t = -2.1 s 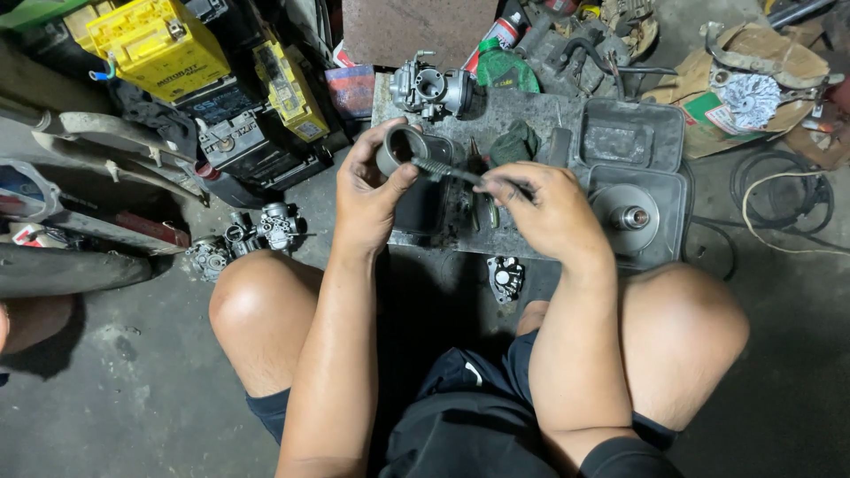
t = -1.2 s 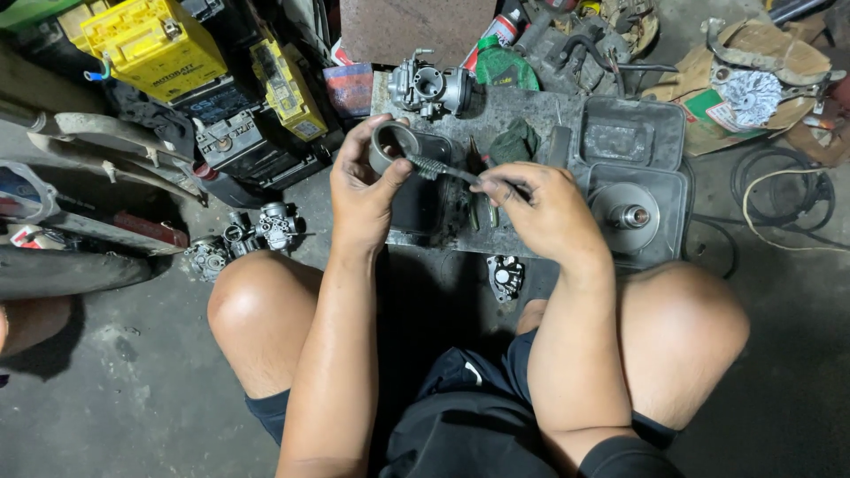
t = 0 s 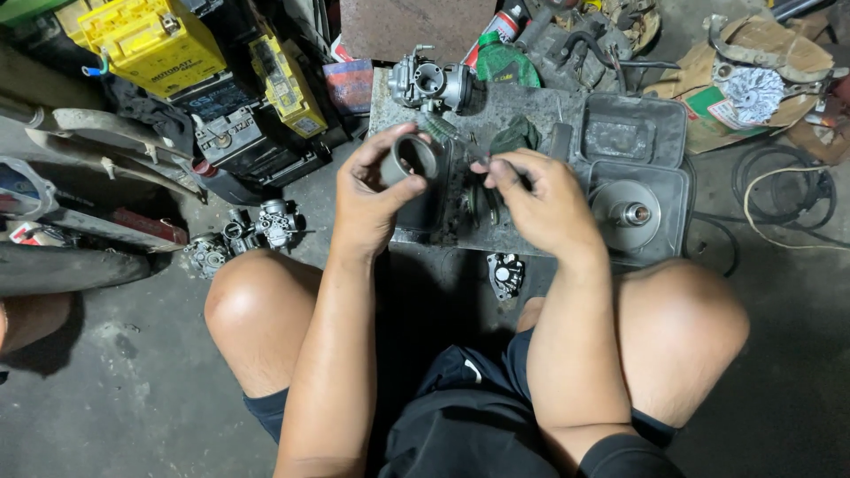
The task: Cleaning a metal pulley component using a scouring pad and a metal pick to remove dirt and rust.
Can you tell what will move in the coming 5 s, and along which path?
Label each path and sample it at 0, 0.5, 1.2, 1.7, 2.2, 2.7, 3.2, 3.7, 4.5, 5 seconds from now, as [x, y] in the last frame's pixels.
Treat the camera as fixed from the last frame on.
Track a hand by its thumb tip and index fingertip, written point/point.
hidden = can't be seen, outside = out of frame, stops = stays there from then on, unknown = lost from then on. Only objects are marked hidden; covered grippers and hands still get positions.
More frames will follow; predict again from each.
silver metal cylindrical sleeve: [410, 159] [410, 145] [398, 127] [391, 124] [391, 124] [395, 127] [400, 127] [393, 125] [412, 126] [418, 129]
dirty green-handled toothbrush: [474, 151] [468, 161] [459, 165] [444, 176] [454, 159] [447, 175] [456, 170] [464, 150] [466, 165] [456, 176]
left hand: [435, 182]/[409, 129] [422, 179]/[386, 114] [403, 152]/[385, 119] [396, 143]/[384, 117] [397, 146]/[382, 126] [403, 147]/[387, 120] [409, 146]/[387, 118] [398, 138]/[389, 129] [416, 143]/[398, 117] [424, 146]/[406, 121]
right hand: [495, 163]/[483, 178] [472, 165]/[470, 156] [471, 169]/[470, 169] [460, 186]/[455, 184] [464, 166]/[469, 165] [467, 179]/[451, 190] [462, 187]/[456, 178] [468, 155]/[477, 157] [472, 172]/[459, 179] [470, 172]/[455, 182]

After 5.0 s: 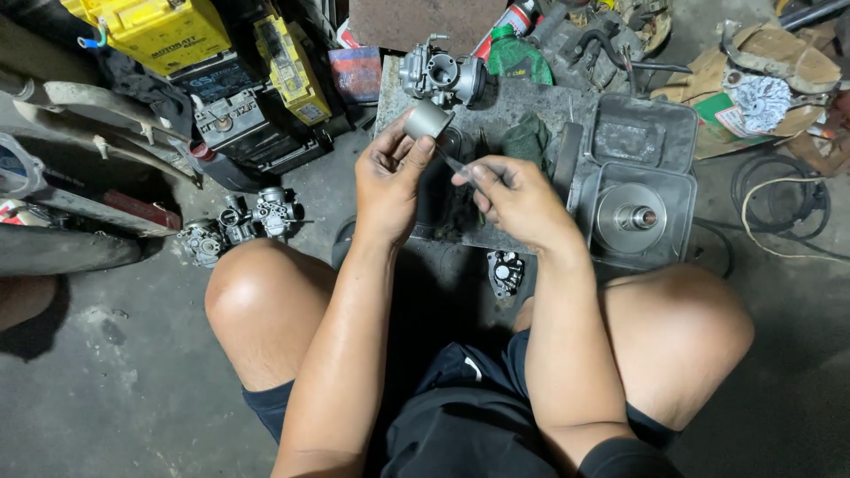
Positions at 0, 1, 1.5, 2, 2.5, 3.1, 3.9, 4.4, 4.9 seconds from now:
dirty green-handled toothbrush: [464, 171] [472, 169] [470, 164] [461, 175] [458, 174] [468, 156] [477, 160] [460, 168] [457, 175]
left hand: [434, 139]/[416, 113] [425, 138]/[408, 109] [427, 139]/[409, 107] [411, 141]/[403, 115] [411, 137]/[403, 109] [412, 137]/[401, 115] [413, 151]/[414, 97] [407, 153]/[413, 98] [400, 149]/[411, 93]
right hand: [479, 167]/[462, 177] [486, 173]/[451, 176] [481, 167]/[466, 171] [477, 177]/[458, 197] [472, 176]/[454, 191] [472, 161]/[469, 159] [484, 161]/[471, 171] [473, 175]/[462, 185] [473, 179]/[462, 195]

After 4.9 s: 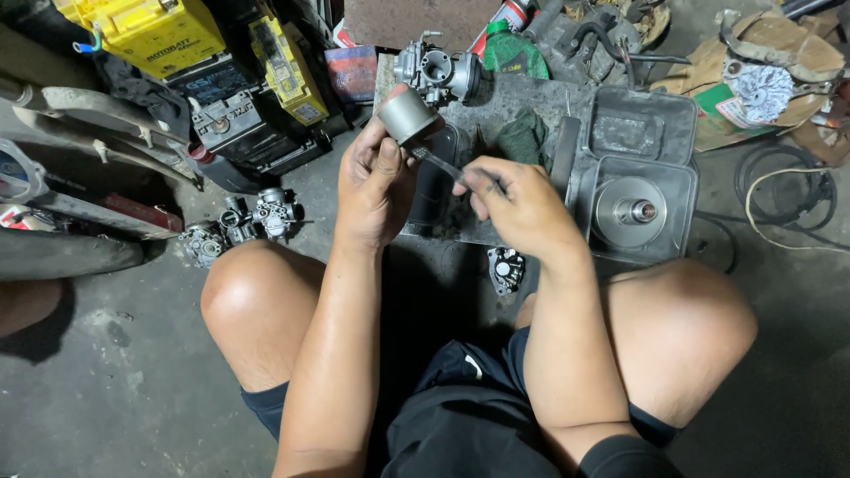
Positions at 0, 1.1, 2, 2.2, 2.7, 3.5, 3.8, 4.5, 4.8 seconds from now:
silver metal cylindrical sleeve: [408, 117] [409, 113] [402, 114] [399, 114] [390, 109] [375, 104] stops
dirty green-handled toothbrush: [454, 173] [467, 157] [459, 179] [465, 162] [458, 169] [467, 170] [482, 156] [470, 187] [470, 191]
left hand: [395, 148]/[406, 90] [396, 137]/[404, 99] [382, 140]/[399, 105] [379, 137]/[399, 100] [371, 137]/[390, 96] [357, 124]/[373, 95] [346, 122]/[367, 103] [344, 117]/[375, 108] [349, 117]/[378, 108]
right hand: [471, 177]/[460, 193] [466, 158]/[450, 173] [461, 177]/[452, 204] [468, 165]/[452, 187] [468, 166]/[456, 190] [485, 169]/[473, 191] [495, 175]/[491, 168] [476, 204]/[475, 201] [473, 205]/[472, 196]

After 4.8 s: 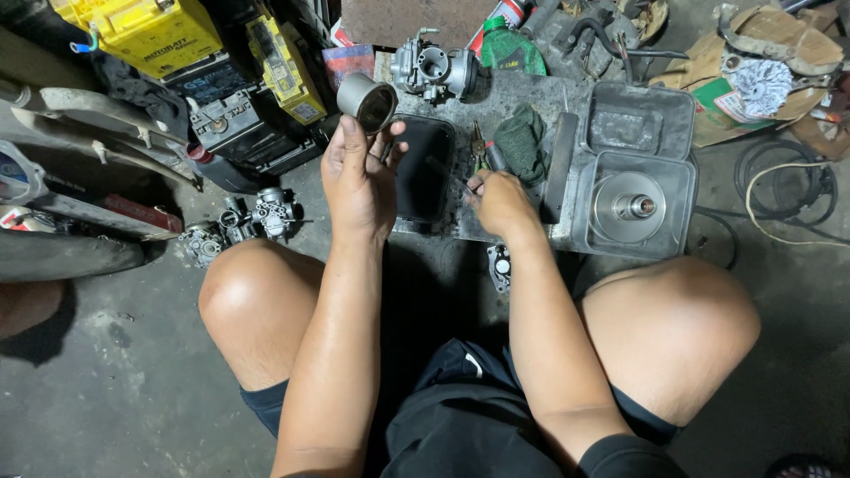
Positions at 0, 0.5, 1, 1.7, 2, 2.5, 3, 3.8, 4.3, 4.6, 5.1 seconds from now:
silver metal cylindrical sleeve: [367, 102] [387, 110] [401, 120] [456, 140] [447, 148] [460, 163] [465, 166] [470, 167] [476, 175] [467, 160] [465, 172]
dirty green-handled toothbrush: [467, 190] [480, 206] stops
dark green cleaning cloth: [521, 141] [521, 141] [538, 121] [488, 116] [464, 137] [475, 153] [482, 158] [501, 168] [501, 174] [498, 157] [487, 165]
left hand: [346, 118]/[375, 108] [366, 118]/[387, 105] [396, 130]/[386, 91] [454, 153]/[426, 115] [461, 156]/[432, 120] [476, 175]/[444, 116] [471, 185]/[442, 141] [482, 197]/[457, 136] [485, 203]/[463, 148] [475, 192]/[456, 130] [472, 198]/[456, 146]
right hand: [472, 205]/[472, 195] [515, 173]/[538, 175] [559, 134]/[565, 138] [528, 125]/[543, 132] [484, 155]/[490, 148] [480, 159]/[486, 132] [476, 181]/[484, 143] [481, 173]/[501, 132] [483, 161]/[505, 140] [467, 176]/[502, 141] [468, 173]/[496, 143]

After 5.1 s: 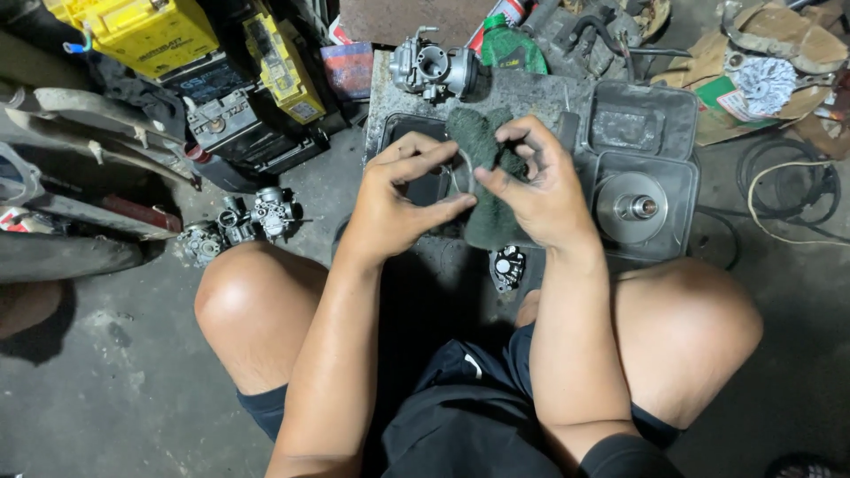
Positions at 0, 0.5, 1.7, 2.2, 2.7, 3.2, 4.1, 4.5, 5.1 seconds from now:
silver metal cylindrical sleeve: [465, 173] [466, 164] [470, 173] [467, 175] [475, 171] [472, 183] [461, 190] stops
dark green cleaning cloth: [489, 170] [490, 154] [489, 171] [491, 173] [488, 167] [489, 171] [483, 177] [487, 190] [486, 177]
left hand: [472, 199]/[456, 146] [468, 193]/[456, 134] [470, 204]/[467, 149] [469, 203]/[463, 149] [467, 194]/[478, 145] [474, 204]/[461, 151] [466, 215]/[447, 154] [461, 224]/[460, 163] [461, 212]/[458, 154]
right hand: [468, 174]/[497, 143] [477, 165]/[507, 128] [477, 194]/[500, 133] [472, 195]/[493, 139] [474, 183]/[500, 133] [475, 206]/[502, 154] [474, 203]/[496, 161] [478, 190]/[498, 144] [469, 205]/[500, 157]

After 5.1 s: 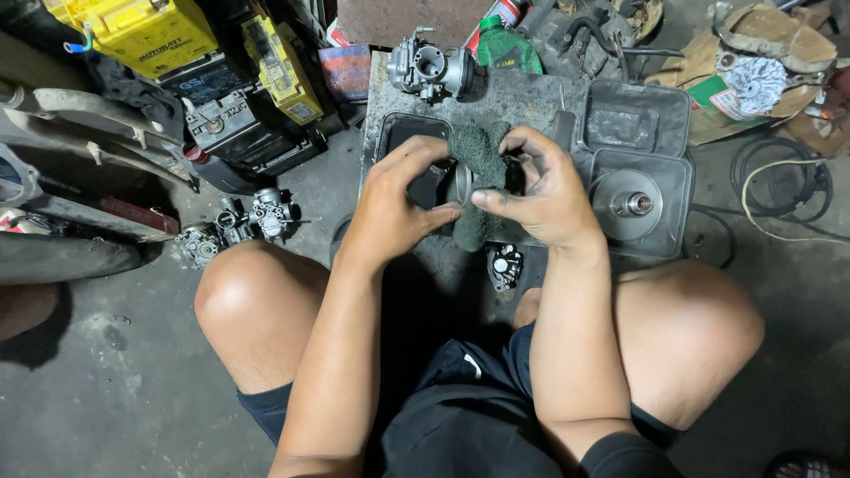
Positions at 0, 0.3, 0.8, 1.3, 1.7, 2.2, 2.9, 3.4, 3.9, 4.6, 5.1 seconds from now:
silver metal cylindrical sleeve: [461, 183] [465, 182] [461, 180] [463, 179] [454, 173] [461, 176] [443, 171] [432, 172] [431, 178] [432, 170] [441, 182]
dark green cleaning cloth: [483, 175] [484, 183] [507, 150] [499, 149] [492, 148] [512, 143] [476, 155] [460, 159] [462, 165] [490, 146] [491, 149]
left hand: [459, 211]/[455, 153] [457, 213]/[465, 151] [465, 209]/[464, 150] [481, 209]/[451, 153] [475, 198]/[446, 150] [477, 207]/[451, 152] [471, 201]/[437, 142] [470, 198]/[440, 142] [461, 191]/[443, 155] [463, 194]/[440, 146] [471, 207]/[452, 159]
right hand: [467, 204]/[497, 155] [466, 180]/[492, 140] [508, 138]/[534, 104] [478, 190]/[510, 131] [477, 180]/[502, 141] [540, 130]/[550, 111] [487, 181]/[479, 170] [468, 203]/[455, 182] [472, 208]/[458, 185] [513, 159]/[519, 147] [520, 153]/[530, 136]

